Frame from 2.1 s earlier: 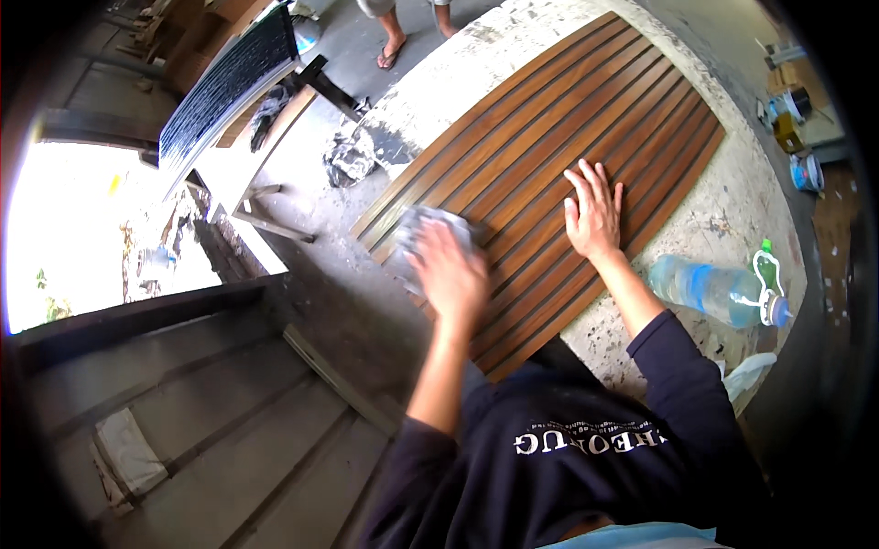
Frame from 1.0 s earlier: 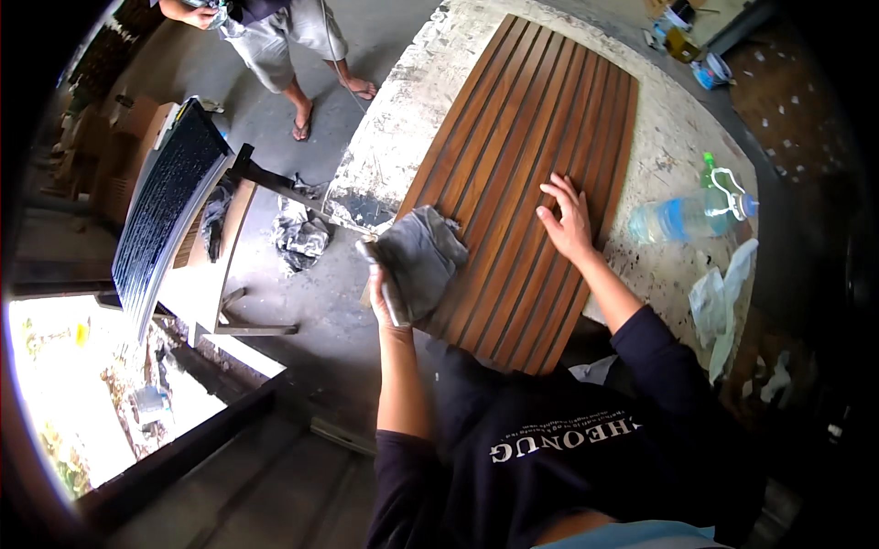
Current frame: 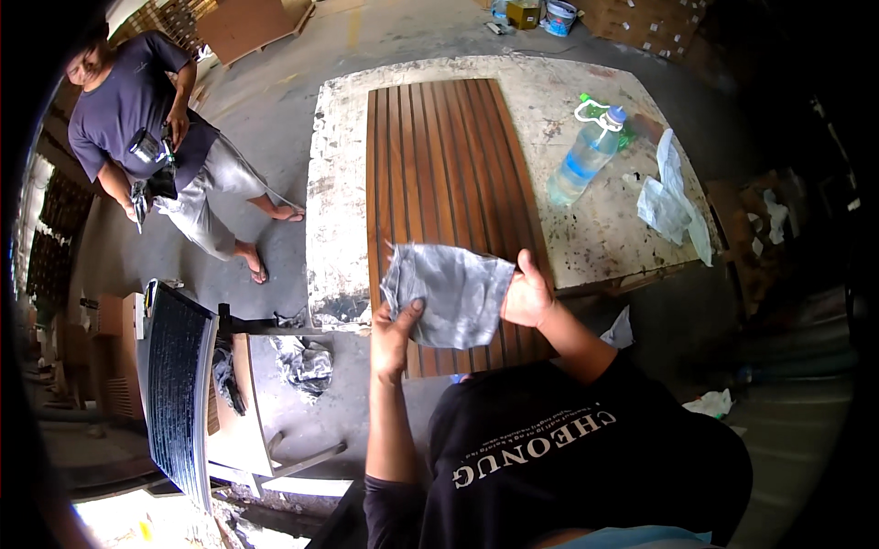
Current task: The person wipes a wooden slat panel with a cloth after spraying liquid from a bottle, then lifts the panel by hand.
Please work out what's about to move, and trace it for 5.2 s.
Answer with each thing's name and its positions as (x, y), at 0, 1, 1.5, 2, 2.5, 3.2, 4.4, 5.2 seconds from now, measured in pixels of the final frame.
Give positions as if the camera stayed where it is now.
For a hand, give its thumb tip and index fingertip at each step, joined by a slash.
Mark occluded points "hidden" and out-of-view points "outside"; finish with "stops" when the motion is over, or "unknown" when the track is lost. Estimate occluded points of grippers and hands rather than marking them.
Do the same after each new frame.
grey wiping cloth: (448, 294) (446, 306) (438, 309) (429, 283) (368, 345) (380, 159) (438, 323) (396, 322)
clear plastic bottle with blue cap: (586, 158) (586, 158) (586, 158) (586, 158) (586, 158) (586, 158) (585, 153) (554, 181)
left hand: (418, 301)/(418, 291) (406, 298)/(388, 280) (435, 345)/(410, 314) (396, 311)/(362, 293) (377, 334)/(340, 316) (389, 166)/(375, 146) (460, 323)/(425, 318) (387, 324)/(375, 314)
right hand: (526, 247)/(464, 264) (479, 299)/(483, 287) (455, 333)/(454, 280) (438, 276)/(426, 280) (488, 213)/(492, 203) (485, 231)/(489, 199) (574, 184)/(580, 132) (554, 195)/(540, 162)

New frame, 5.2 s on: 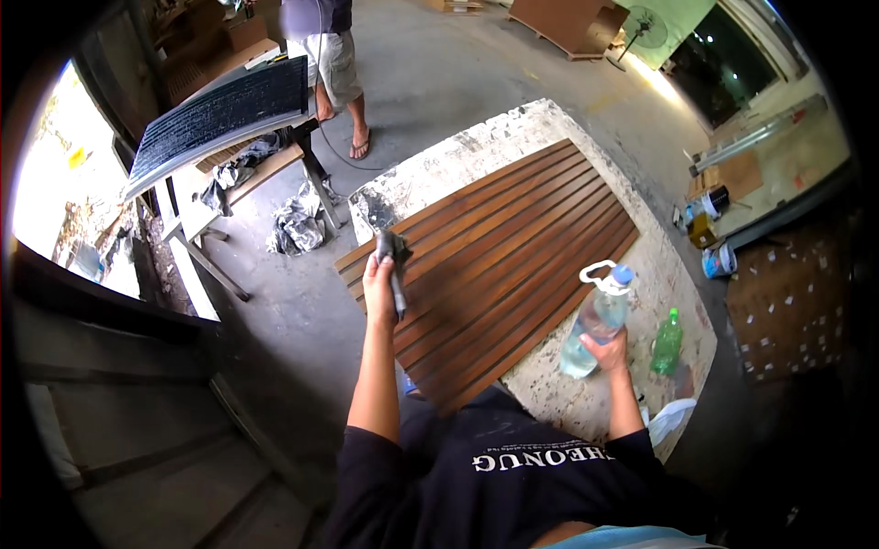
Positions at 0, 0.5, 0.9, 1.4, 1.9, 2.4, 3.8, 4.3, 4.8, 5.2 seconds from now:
brown wooden slat panel: (501, 264) (501, 264) (501, 264) (501, 264) (501, 264) (501, 264) (501, 264) (501, 264) (501, 264) (488, 284)
grey wiping cloth: (394, 266) (439, 269) (437, 262) (400, 248) (355, 270) (371, 259) (525, 310) (481, 309) (375, 339) (341, 392)
clear plastic bottle with blue cap: (596, 324) (530, 318) (527, 305) (506, 288) (570, 265) (535, 322) (658, 310) stops
left hand: (388, 259)/(391, 245) (418, 253)/(442, 248) (419, 248)/(440, 243) (382, 235)/(387, 226) (340, 259)/(344, 248) (374, 252)/(368, 237) (521, 329)/(526, 296) (478, 326)/(472, 291) (372, 333)/(356, 322) (352, 402)/(342, 391)
right hand: (584, 334)/(602, 304) (539, 341)/(538, 308) (539, 329)/(537, 295) (519, 313)/(518, 278) (564, 284)/(572, 264) (532, 352)/(536, 324) (639, 312)/(656, 306) (627, 326)/(643, 320) (610, 350)/(628, 347) (574, 280)/(594, 265)

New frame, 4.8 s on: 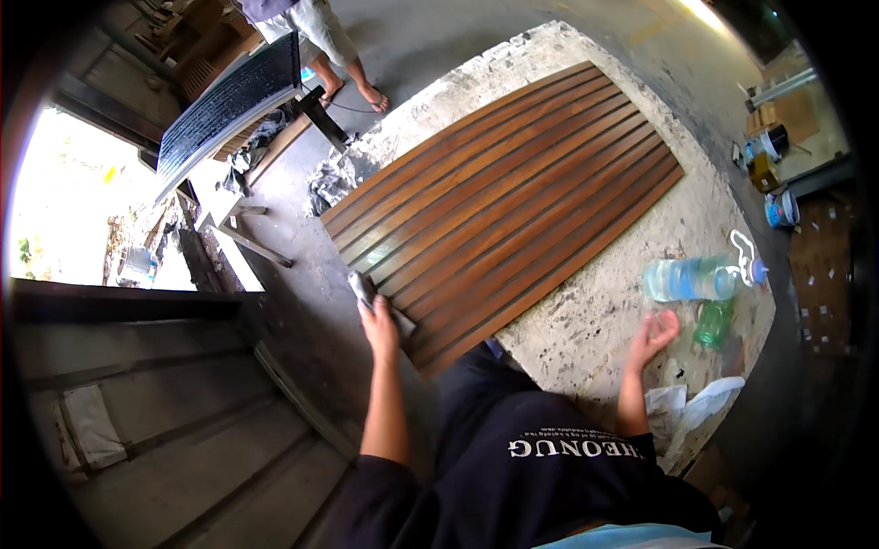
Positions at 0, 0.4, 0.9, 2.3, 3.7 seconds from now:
brown wooden slat panel: (508, 206) (503, 235) (509, 218) stops
grey wiping cloth: (380, 302) (349, 357) (475, 233) (333, 253) (526, 134)
left hand: (375, 297)/(362, 287) (359, 366)/(351, 355) (496, 268)/(486, 216) (366, 267)/(329, 242) (535, 168)/(529, 122)
right hand: (646, 313)/(668, 311) (600, 228)/(624, 209) (603, 227)/(623, 206) (621, 221)/(628, 199) (606, 223)/(616, 204)

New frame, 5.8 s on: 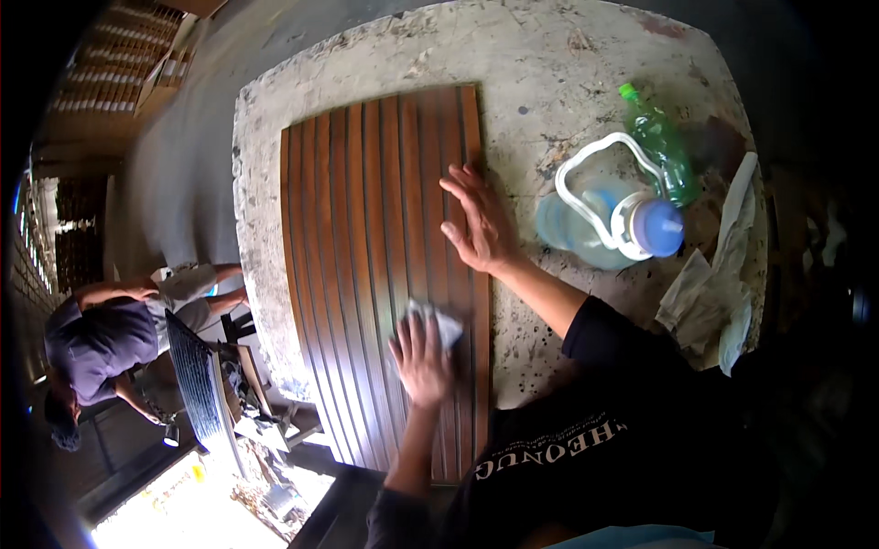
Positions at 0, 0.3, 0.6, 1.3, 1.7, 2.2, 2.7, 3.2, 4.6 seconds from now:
grey wiping cloth: (431, 329) (418, 116) (410, 146) (410, 313) (352, 438) (321, 438) (418, 446) (501, 448) (369, 442)
left hand: (450, 348)/(429, 315) (439, 120)/(425, 90) (419, 150)/(400, 121) (436, 311)/(395, 301) (370, 424)/(346, 425) (337, 434)/(321, 437) (433, 453)/(411, 442) (514, 456)/(481, 445) (365, 441)/(366, 427)
right hand: (443, 222)/(451, 180) (443, 226)/(459, 172) (448, 213)/(458, 171) (462, 182)/(447, 156) (415, 351)/(388, 327) (357, 363)/(333, 339) (357, 352)/(334, 330) (355, 357)/(332, 331) (470, 331)/(442, 307)

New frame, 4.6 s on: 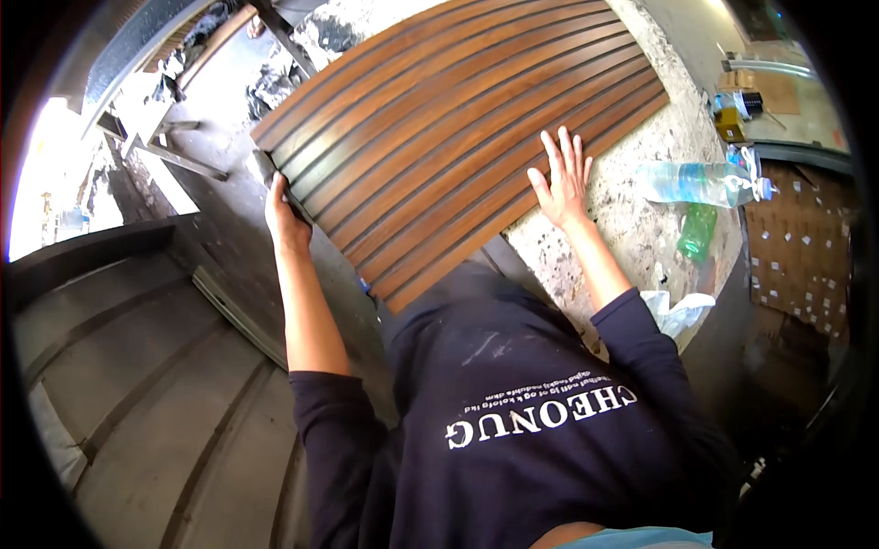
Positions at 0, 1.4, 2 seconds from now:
brown wooden slat panel: (460, 130) (527, 81) (600, 47)
grey wiping cloth: (275, 181) (620, 7) (278, 74)
left hand: (278, 174)/(289, 166) (600, 4)/outside (285, 94)/(234, 61)
right hand: (530, 172)/(545, 134) (619, 37)/(656, 4) (502, 48)/outside

